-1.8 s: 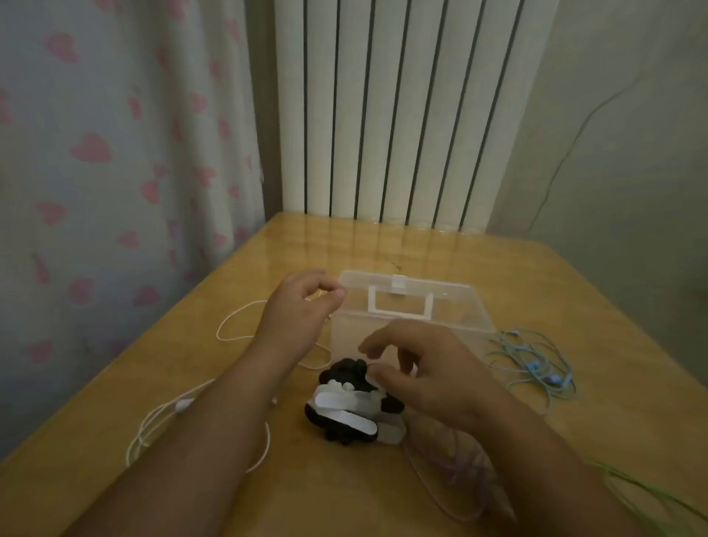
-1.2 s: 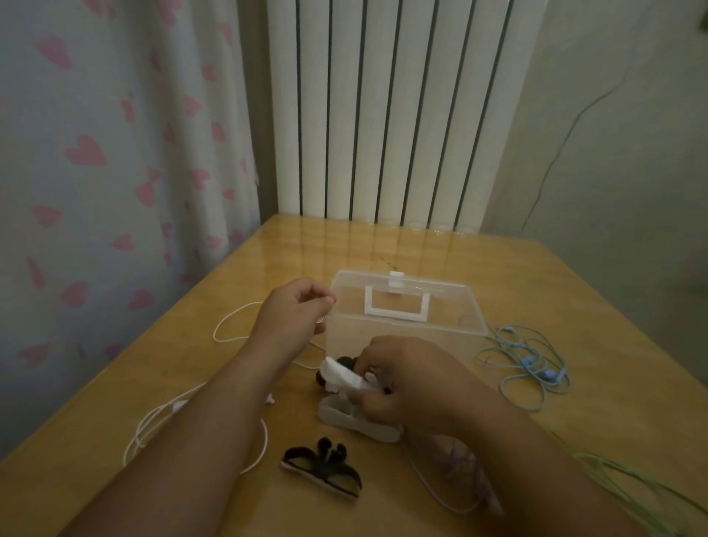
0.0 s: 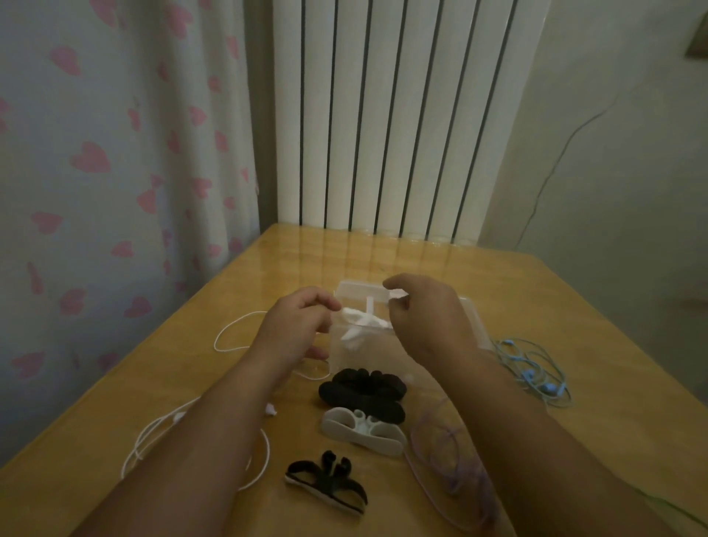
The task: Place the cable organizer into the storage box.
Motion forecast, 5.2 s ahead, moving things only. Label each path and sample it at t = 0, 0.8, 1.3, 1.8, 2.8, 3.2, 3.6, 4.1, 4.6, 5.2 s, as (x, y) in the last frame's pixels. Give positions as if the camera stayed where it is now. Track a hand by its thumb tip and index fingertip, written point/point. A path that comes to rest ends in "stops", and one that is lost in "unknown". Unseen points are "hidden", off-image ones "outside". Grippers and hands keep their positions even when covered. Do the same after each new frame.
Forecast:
black cable organizer with white base: (327, 484) (327, 484) (327, 484) (327, 484) (327, 484) (327, 484) (327, 484) (327, 485) (349, 398) (414, 290)
white cable organizer: (363, 431) (353, 433) (352, 418) (382, 349) hidden hidden hidden (382, 361) stops
black cable organizer: (361, 402) (343, 395) (345, 399) (387, 303) (377, 319) stops
black cable organizer: (372, 383) (372, 383) (372, 383) (372, 383) (372, 383) (353, 381) (352, 375) (345, 415) (334, 367) (408, 270)
left hand: (325, 318)/(342, 308) (345, 331)/(340, 316) (344, 331)/(339, 316) (334, 317)/(341, 312) stops
right hand: (396, 294)/(384, 275) (321, 423)/(316, 369) (335, 415)/(322, 385) (377, 316)/(379, 299) (400, 306)/(391, 301) (354, 368)/(344, 361) (352, 378)/(339, 367) (308, 460)/(307, 427) (327, 411)/(332, 396) (398, 290)/(396, 279)

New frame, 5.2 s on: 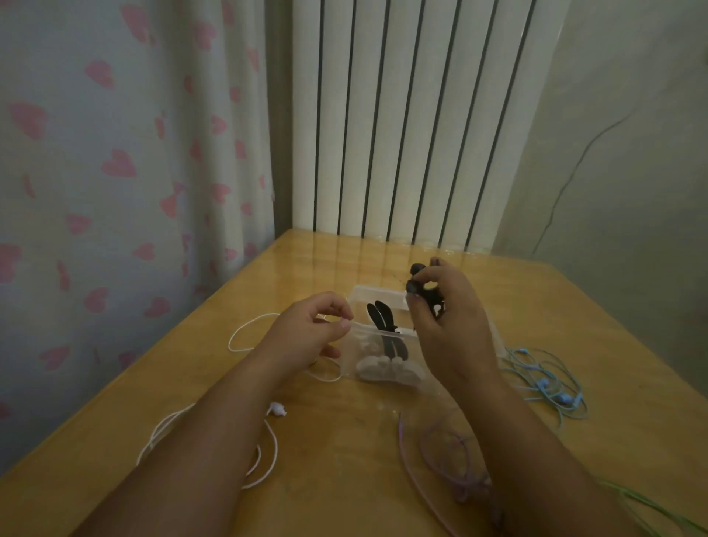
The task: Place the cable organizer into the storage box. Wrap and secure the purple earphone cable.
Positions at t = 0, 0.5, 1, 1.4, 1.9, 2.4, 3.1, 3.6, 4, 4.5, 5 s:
black cable organizer with white base: (426, 293) (371, 320) stops
black cable organizer: (420, 275) (391, 344) stops
purple earphones: (448, 465) (448, 465) (448, 465) (448, 465) (485, 478) (467, 410) (452, 370) (446, 385) (431, 360) (426, 347) (418, 336)
left hand: (348, 321)/(353, 320) (360, 334)/(353, 332) (365, 325)/(356, 314) (373, 338)/(368, 328) (432, 461)/(450, 434) (393, 324)/(394, 331) (361, 285)/(364, 296) (391, 311)/(386, 311) (359, 288)/(368, 296) (317, 259)/(332, 266) (325, 263)/(340, 267)
right hand: (410, 293)/(408, 282) (395, 315)/(389, 272) (416, 312)/(402, 304) (432, 334)/(422, 329) (438, 384)/(424, 389) (444, 319)/(428, 354) (475, 304)/(457, 306) (445, 320)/(438, 310) (458, 344)/(441, 329) (483, 307)/(488, 320) (484, 313)/(476, 329)

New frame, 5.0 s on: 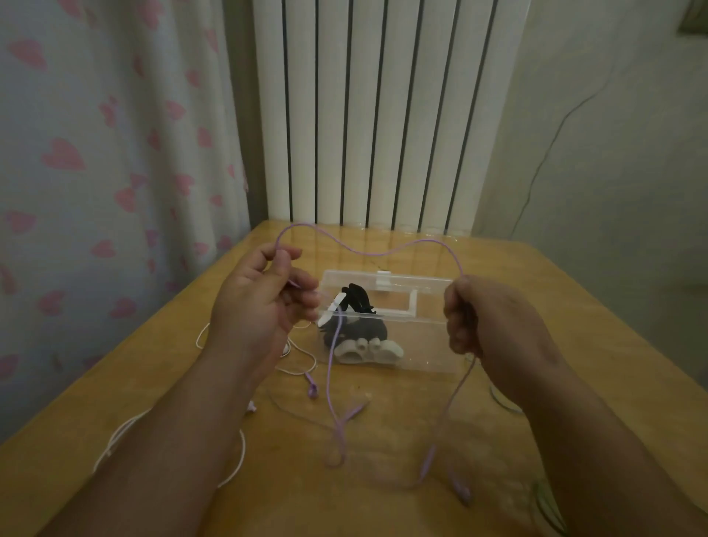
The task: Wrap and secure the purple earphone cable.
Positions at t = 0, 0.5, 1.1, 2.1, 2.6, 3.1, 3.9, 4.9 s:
purple earphones: (371, 321) (368, 322) (356, 320) (391, 331) (392, 334) (390, 328) (361, 298) (386, 327)
left hand: (285, 250)/(301, 254) (302, 259)/(319, 266) (215, 248)/(237, 249) (370, 310)/(362, 325) (335, 277)/(338, 294) (341, 280)/(348, 292) (255, 249)/(271, 259) (355, 323)/(375, 295)
right hand: (453, 294)/(445, 312) (392, 315)/(388, 341) (428, 329)/(415, 339) (409, 334)/(395, 336) (407, 376)/(386, 363) (394, 343)/(392, 358) (425, 314)/(408, 326) (407, 335)/(397, 352)

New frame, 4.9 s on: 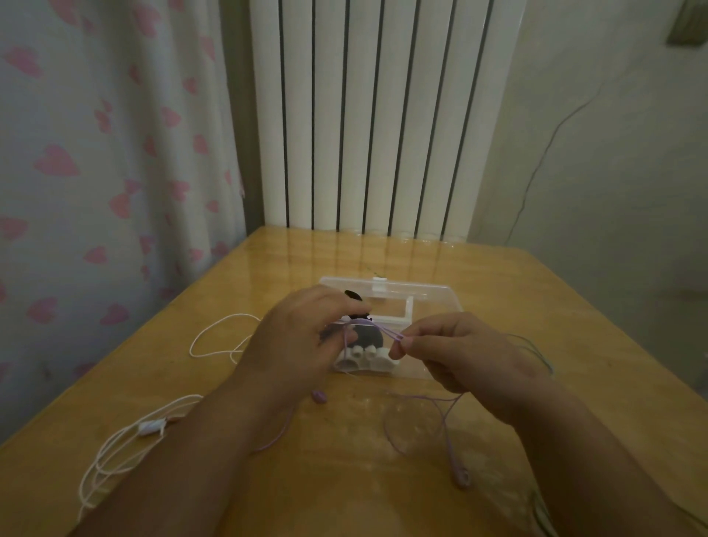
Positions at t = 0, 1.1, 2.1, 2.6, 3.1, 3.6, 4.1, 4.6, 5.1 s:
purple earphones: (382, 334) (381, 326) (375, 324) (391, 337) (369, 310) (389, 315) (406, 310) (369, 307) (364, 316)
left hand: (351, 330)/(370, 302) (325, 287)/(330, 295) (317, 288)/(329, 287) (395, 345)/(389, 358) (323, 288)/(334, 302) (378, 339)/(370, 345) (361, 362)/(365, 365) (360, 327)/(355, 318) (356, 310)/(350, 305)
right hand: (403, 343)/(392, 360) (407, 348)/(393, 354) (420, 307)/(411, 335) (411, 301)/(403, 334) (426, 308)/(421, 339) (433, 292)/(424, 321) (485, 267)/(478, 288) (407, 313)/(400, 338) (364, 360)/(355, 329)

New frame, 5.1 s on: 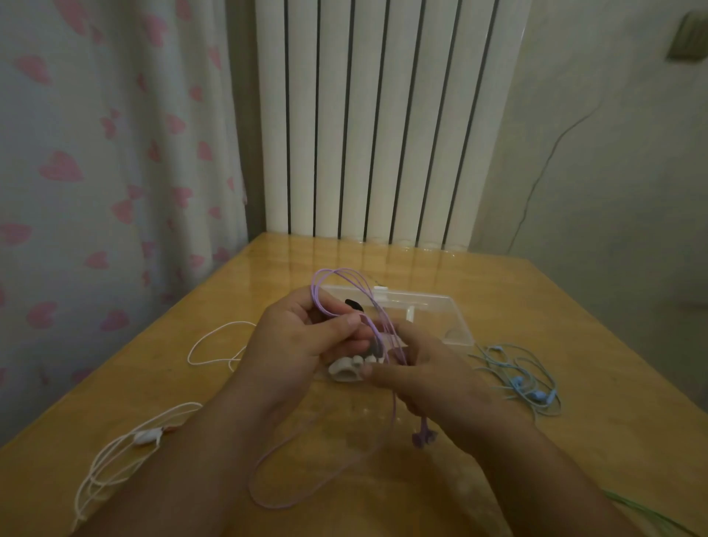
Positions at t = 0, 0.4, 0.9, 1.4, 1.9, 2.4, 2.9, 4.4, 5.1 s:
purple earphones: (365, 327) (356, 317) (351, 333) (347, 308) (331, 315) (329, 318) (330, 354) (379, 331) (386, 336)
left hand: (356, 321)/(351, 316) (301, 275)/(311, 281) (291, 284)/(288, 263) (261, 288)/(277, 292) (244, 267)/(259, 264) (237, 250)/(271, 238) (277, 264)/(291, 301) (361, 329)/(373, 319) (369, 334)/(376, 324)
right hand: (365, 371)/(356, 340) (382, 344)/(389, 375) (394, 390)/(405, 411) (419, 322)/(414, 356) (400, 336)/(404, 374) (380, 357)/(390, 394) (398, 334)/(386, 357) (405, 309)/(396, 320) (423, 287)/(405, 340)

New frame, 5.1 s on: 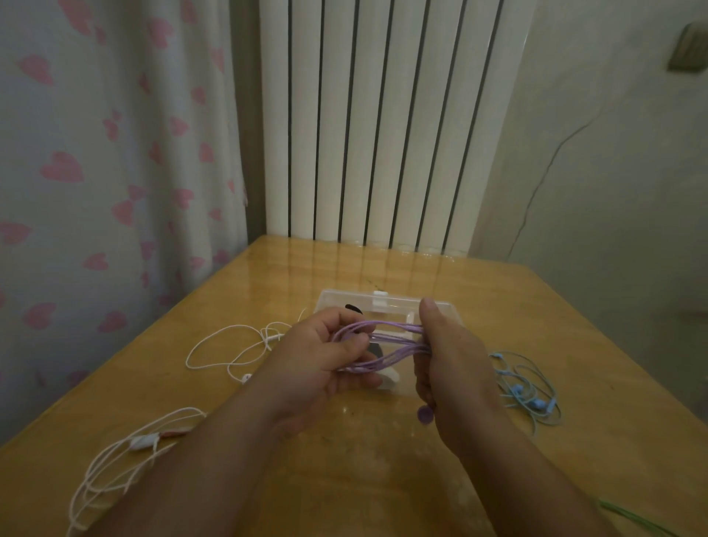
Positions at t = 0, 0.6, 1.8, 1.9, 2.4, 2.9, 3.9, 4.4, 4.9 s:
purple earphones: (387, 343) (389, 341) (379, 352) (374, 349) (366, 347) (396, 312) (374, 380) (379, 434) (390, 435)
left hand: (370, 341)/(377, 331) (356, 331)/(359, 321) (333, 318)/(345, 312) (328, 318)/(341, 310) (325, 317)/(331, 309) (351, 324)/(362, 321) (361, 356)/(382, 357) (380, 412)/(397, 413) (388, 413)/(403, 420)
right hand: (425, 294)/(406, 348) (437, 307)/(412, 313) (395, 327)/(372, 382) (390, 341)/(373, 381) (383, 358)/(388, 389) (410, 320)/(407, 346) (374, 392)/(370, 418) (378, 424)/(380, 427) (386, 429)/(387, 423)

